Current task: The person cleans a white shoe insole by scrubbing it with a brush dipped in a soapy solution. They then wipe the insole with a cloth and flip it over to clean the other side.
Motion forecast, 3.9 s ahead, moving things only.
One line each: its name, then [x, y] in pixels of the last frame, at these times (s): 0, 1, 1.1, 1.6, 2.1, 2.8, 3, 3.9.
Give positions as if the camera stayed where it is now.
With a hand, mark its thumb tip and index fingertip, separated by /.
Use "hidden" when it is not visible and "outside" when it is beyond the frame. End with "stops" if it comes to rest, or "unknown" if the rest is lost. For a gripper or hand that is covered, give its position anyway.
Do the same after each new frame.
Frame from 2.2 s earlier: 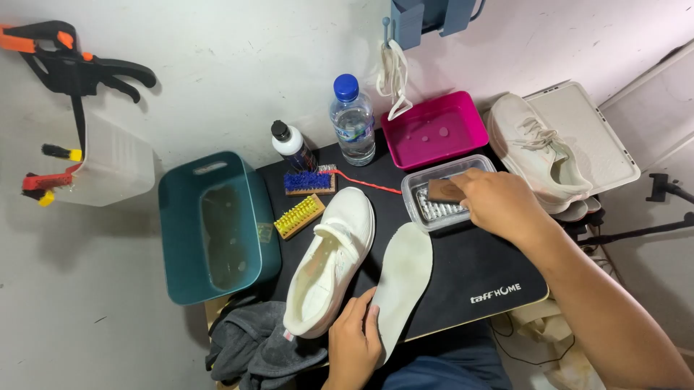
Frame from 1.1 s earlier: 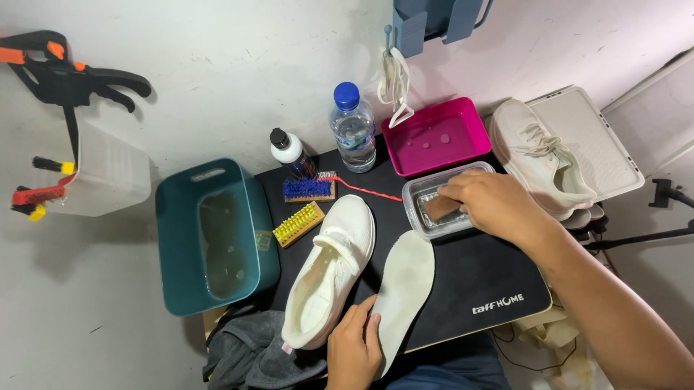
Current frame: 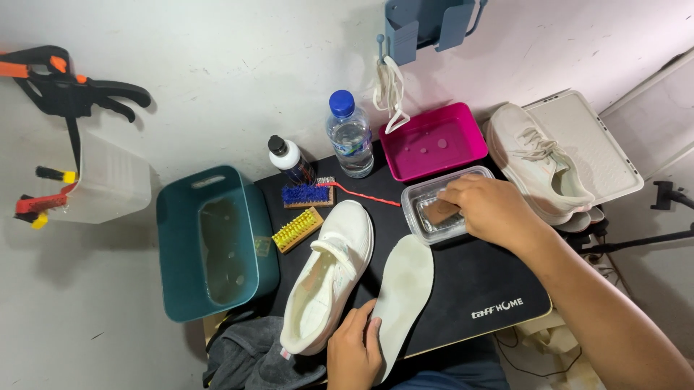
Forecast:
white insole with red logo: [401, 304] [406, 318] [408, 319] [441, 315] [451, 323] [454, 324] [452, 322] [457, 318]
brown wooden brush with black bristles: [442, 210] [444, 217] [436, 204] [436, 213] [446, 217] [444, 204] [442, 202] [460, 195]
left hand: [374, 320]/[377, 303] [380, 331]/[386, 330] [384, 333]/[388, 329] [451, 355]/[446, 335] [438, 330]/[444, 297] [442, 314]/[415, 285] [431, 289]/[415, 288] [424, 297]/[408, 303]
right hand: [470, 207]/[440, 195] [473, 215]/[440, 204] [452, 218]/[443, 190] [460, 217]/[435, 198] [474, 214]/[453, 210] [471, 213]/[457, 202] [464, 210]/[446, 189] [476, 207]/[464, 180]

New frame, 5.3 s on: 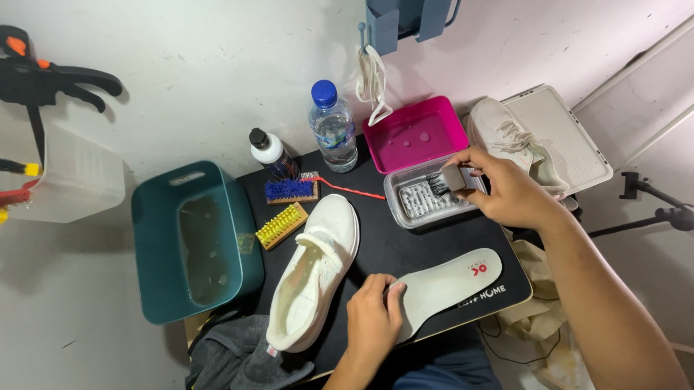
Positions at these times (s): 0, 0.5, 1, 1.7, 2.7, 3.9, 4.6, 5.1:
white insole with red logo: [439, 287] [434, 282] [433, 283] [431, 281] [433, 286] [436, 273] [436, 275] [429, 284]
brown wooden brush with black bristles: [449, 180] [453, 170] [443, 183] [449, 174] [449, 188] [440, 295] [427, 299] hidden
left hand: [396, 285]/[394, 287] [403, 314]/[397, 293] [399, 315]/[394, 297] [389, 303]/[390, 304] stops
right hand: [467, 197]/[448, 169] [461, 162]/[454, 169] [421, 196]/[431, 176] [437, 180]/[445, 162] [426, 200]/[442, 176] [404, 331]/[412, 319] [395, 340]/[403, 320] [441, 258]/[452, 249]

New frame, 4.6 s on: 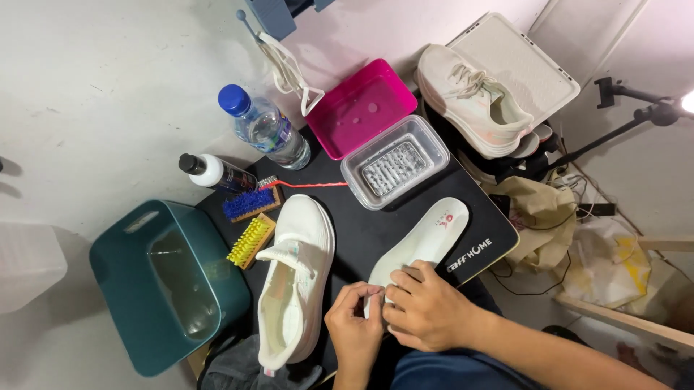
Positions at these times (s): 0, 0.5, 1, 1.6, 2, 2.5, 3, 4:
white insole with red logo: [415, 248] [411, 260] [401, 265] [411, 253] [413, 257] [404, 255] [406, 255] [396, 269]
brown wooden brush with black bristles: [412, 275] hidden hidden [470, 187] [481, 189] [432, 252] hidden hidden
right hand: [389, 325]/[392, 304] [417, 229]/[425, 218] [398, 244]/[411, 234] [421, 213]/[430, 202] [434, 214]/[445, 214] [396, 295]/[410, 286] [413, 262]/[423, 251] [375, 280]/[388, 265]

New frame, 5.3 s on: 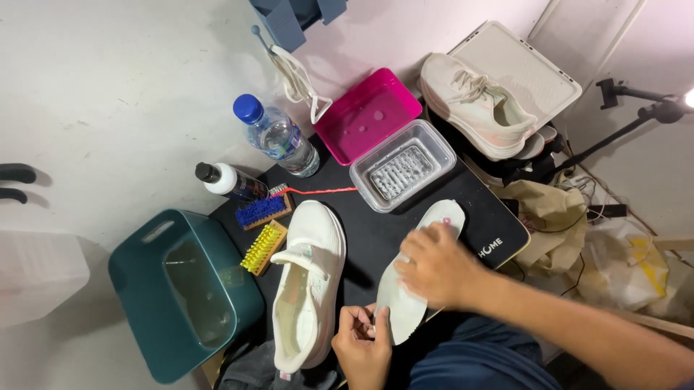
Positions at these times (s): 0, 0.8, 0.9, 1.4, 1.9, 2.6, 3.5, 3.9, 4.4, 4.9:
white insole with red logo: [401, 280] [412, 269] [417, 268] [412, 264] [419, 255] [419, 253] [420, 257] [421, 258] [413, 271] [410, 276]
brown wooden brush with black bristles: hidden hidden [482, 196] [454, 233] [428, 271] hidden hidden hidden hidden hidden
right hand: [400, 282]/[407, 267] [423, 272]/[431, 261] [437, 224]/[449, 221] [410, 280]/[428, 271] [406, 322]/[416, 307] [386, 293]/[396, 278] [389, 292]/[396, 282] [399, 290]/[399, 275] [412, 225]/[420, 216] [403, 235]/[410, 226]

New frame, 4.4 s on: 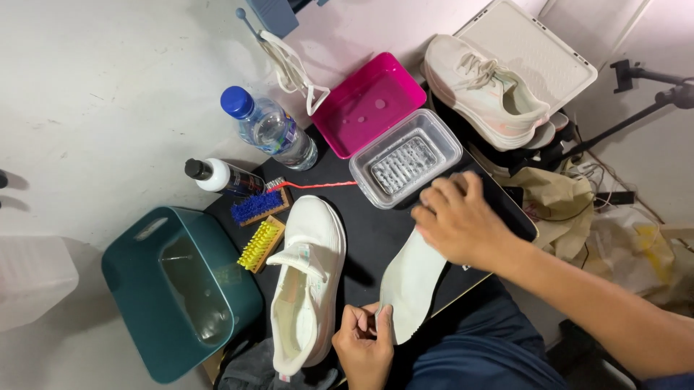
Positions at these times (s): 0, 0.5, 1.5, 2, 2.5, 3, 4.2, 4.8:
white insole with red logo: [418, 271] [414, 275] [422, 246] [414, 268] [419, 263] [422, 266] [428, 251] [422, 265]
brown wooden brush with black bristles: hidden hidden [418, 263] [458, 200] [485, 179] [498, 174] [409, 270] [481, 175]
right hand: [417, 223]/[425, 213] [407, 234]/[415, 224] [396, 313]/[401, 306] [425, 238]/[429, 238] [443, 209]/[456, 213] [449, 204]/[461, 203] [386, 324]/[393, 310] [429, 206]/[443, 199]

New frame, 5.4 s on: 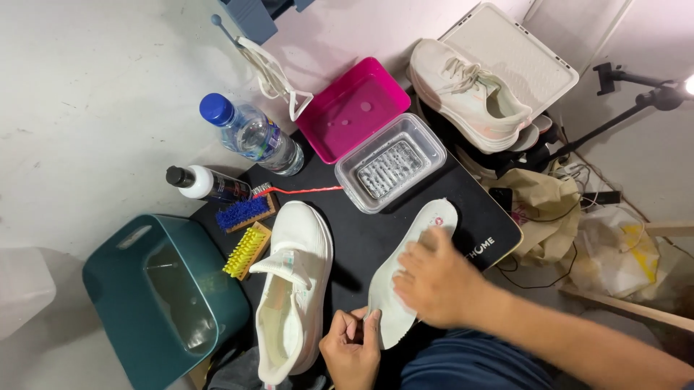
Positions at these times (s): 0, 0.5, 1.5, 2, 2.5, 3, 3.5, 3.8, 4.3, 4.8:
white insole with red logo: [397, 273] [409, 263] [398, 280] [407, 271] [399, 282] [411, 270] [417, 288] [420, 329] [453, 234] [442, 254]
brown wooden brush with black bristles: [440, 236] [417, 285] [447, 216] [461, 182] hidden hidden hidden [526, 270] [493, 278] [492, 277]
left hand: [374, 313]/[352, 342] [373, 314]/[353, 344] [370, 315]/[350, 347] [370, 314]/[351, 345] [372, 316]/[352, 348] [370, 313]/[360, 340] [358, 314]/[359, 332] [371, 320]/[374, 335] [431, 261]/[396, 220] [407, 319]/[401, 301]
right hand: [398, 288]/[408, 283] [392, 337]/[406, 326] [393, 247]/[407, 243] [410, 213]/[424, 208] [392, 253]/[405, 246] [467, 192]/[475, 198] [504, 230]/[509, 232] [490, 285]/[489, 255] [466, 260]/[453, 260] [475, 256]/[460, 264]

